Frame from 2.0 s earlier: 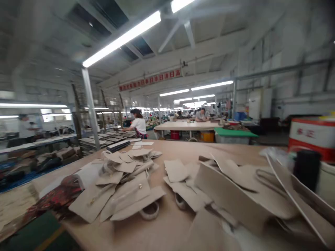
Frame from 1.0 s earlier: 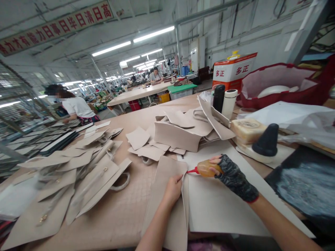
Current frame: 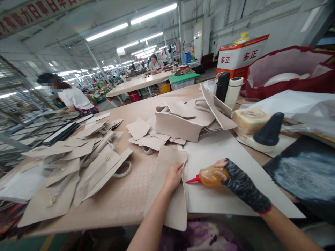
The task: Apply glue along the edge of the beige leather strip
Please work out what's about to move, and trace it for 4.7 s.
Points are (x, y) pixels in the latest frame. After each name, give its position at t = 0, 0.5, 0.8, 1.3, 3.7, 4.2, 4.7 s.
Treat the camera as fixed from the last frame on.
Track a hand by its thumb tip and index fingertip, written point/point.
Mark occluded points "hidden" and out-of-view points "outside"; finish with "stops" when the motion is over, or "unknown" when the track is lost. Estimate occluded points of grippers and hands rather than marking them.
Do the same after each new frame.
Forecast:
amber glue bottle with red nozzle: (212, 177) (217, 194) (219, 203) hidden (205, 197) (201, 191) (203, 220)
beige leather strip: (167, 186) (168, 185) (169, 185) (169, 185) (184, 190) (187, 193) (182, 186)
left hand: (183, 168)/(186, 164) (183, 169)/(186, 164) (183, 169)/(185, 163) (183, 173)/(184, 167) (170, 176)/(175, 177) (176, 178)/(182, 172) (170, 169)/(175, 168)
right hand: (218, 171)/(217, 168) (225, 188)/(222, 183) (227, 196)/(224, 191) unknown

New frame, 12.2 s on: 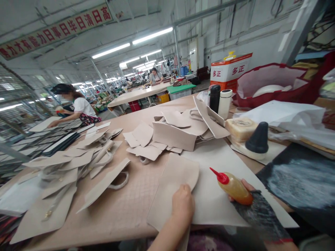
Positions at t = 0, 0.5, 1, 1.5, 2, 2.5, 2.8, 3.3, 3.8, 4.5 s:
amber glue bottle with red nozzle: hidden (274, 195) (244, 183) (243, 191) (231, 183) (222, 178) (222, 178) (223, 180) (221, 187) (219, 211)
left hand: (186, 196)/(189, 192) (197, 192)/(191, 185) (193, 198)/(193, 186) (185, 193)/(191, 184) (186, 180)/(188, 182) stops

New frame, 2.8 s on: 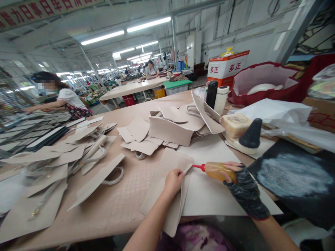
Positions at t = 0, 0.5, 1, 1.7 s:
amber glue bottle with red nozzle: (219, 172) (220, 174) (217, 180) (215, 203)
right hand: (224, 172)/(225, 167) (227, 174)/(228, 168) (224, 179)/(224, 174) (223, 198)/(222, 192)

